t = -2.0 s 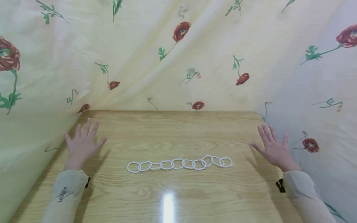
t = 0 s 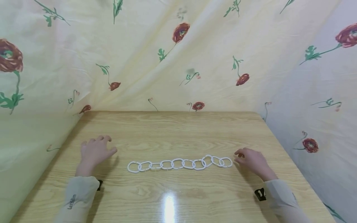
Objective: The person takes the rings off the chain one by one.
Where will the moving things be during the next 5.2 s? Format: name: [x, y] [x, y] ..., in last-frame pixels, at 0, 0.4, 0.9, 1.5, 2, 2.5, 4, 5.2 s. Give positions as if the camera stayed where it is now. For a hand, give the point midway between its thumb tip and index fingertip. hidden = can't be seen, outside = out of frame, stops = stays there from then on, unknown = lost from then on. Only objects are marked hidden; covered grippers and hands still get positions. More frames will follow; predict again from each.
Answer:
white plastic oval ring: [226, 162] [226, 162] [225, 165] [225, 164] [226, 162] [224, 156] [215, 153] [212, 149]
white plastic oval ring: [218, 161] [218, 161] [218, 161] [218, 161] [217, 162] [216, 161] [213, 159] [209, 155]
left hand: [119, 143] [127, 147] [133, 150] [141, 151] [154, 151] [167, 149] [219, 157] [218, 163]
right hand: [241, 158] [237, 163] [233, 163] [235, 161] [234, 159] [232, 155] [226, 153] [223, 146]

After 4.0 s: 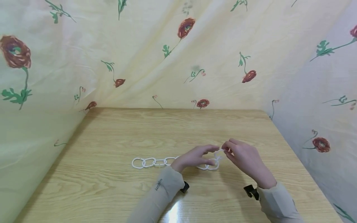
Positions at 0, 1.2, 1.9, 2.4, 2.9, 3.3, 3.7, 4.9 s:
white plastic ring chain: [174, 162] [178, 161] [181, 161] stops
white plastic oval ring: [220, 152] [217, 148] [217, 146] [215, 146] [207, 147] [201, 148] stops
white plastic oval ring: [218, 157] [213, 154] [206, 151] [201, 148] [196, 148] [194, 149] [193, 150] [193, 153]
left hand: [224, 156] [222, 162] [212, 157] [205, 153] [199, 153] [197, 154] [196, 155] [197, 158]
right hand: [230, 151] [228, 144] [228, 143] [226, 143] [218, 147] [212, 149] [209, 150] [208, 147]

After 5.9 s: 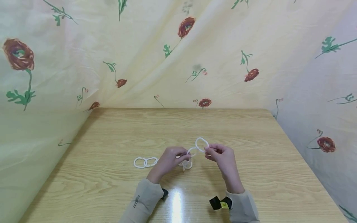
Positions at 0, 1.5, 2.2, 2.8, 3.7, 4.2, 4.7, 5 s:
white plastic oval ring: [202, 145] [213, 142] [213, 138] [212, 139] [209, 141] [209, 141] [209, 141] hidden
white plastic oval ring: [192, 152] [188, 148] [187, 147] [186, 147] [185, 147] [185, 147] [187, 146] [188, 144]
left hand: [196, 158] [192, 153] [190, 153] [189, 153] [188, 152] [189, 152] [191, 151] [192, 149]
right hand: [212, 147] [224, 143] [224, 138] [222, 138] [223, 139] [222, 137] [214, 138] [207, 141]

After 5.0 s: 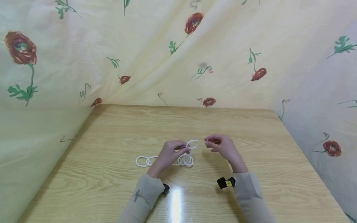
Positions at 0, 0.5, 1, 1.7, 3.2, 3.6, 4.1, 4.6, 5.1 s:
white plastic ring chain: [182, 160] [181, 160] [181, 159] [181, 159] [181, 158] [178, 157] [176, 156] stops
white plastic oval ring: [192, 144] [192, 143] [191, 142] [192, 141] [191, 140] [194, 136] [198, 133] [200, 134] [202, 137]
left hand: [196, 150] [196, 149] [194, 147] [195, 146] [198, 151] [196, 148] [193, 142] stops
right hand: [211, 141] [203, 145] [203, 144] [204, 141] [203, 141] [206, 138] [209, 135] stops

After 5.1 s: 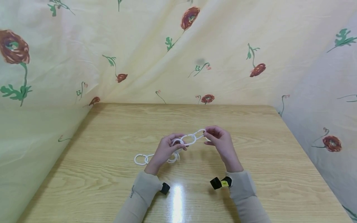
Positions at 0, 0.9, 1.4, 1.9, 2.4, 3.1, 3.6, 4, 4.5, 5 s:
white plastic ring chain: [173, 154] [175, 155] [175, 155] [175, 157] [175, 157] [176, 159] stops
white plastic oval ring: [200, 134] [196, 138] [195, 140] [195, 142] [194, 142] [194, 143] [195, 143] [196, 145] [196, 143] [209, 135]
left hand: [191, 140] [194, 143] [195, 145] [196, 147] [196, 147] [197, 149] [197, 150] [198, 152] [196, 152] [192, 150]
right hand: [210, 132] [205, 134] [203, 136] [203, 138] [202, 138] [202, 138] [203, 139] [203, 140] [206, 138] [221, 133]

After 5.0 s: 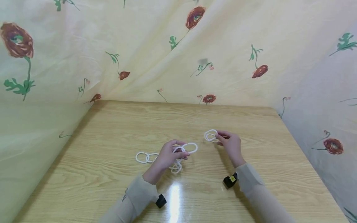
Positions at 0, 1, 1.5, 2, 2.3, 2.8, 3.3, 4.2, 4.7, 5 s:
white plastic oval ring: [213, 138] [213, 138] [209, 138] [205, 138] stops
white plastic oval ring: [211, 135] [224, 136] [222, 136] [217, 136] stops
right hand: [222, 133] [235, 136] [233, 136] [228, 135] [225, 135] [209, 142] [202, 148] stops

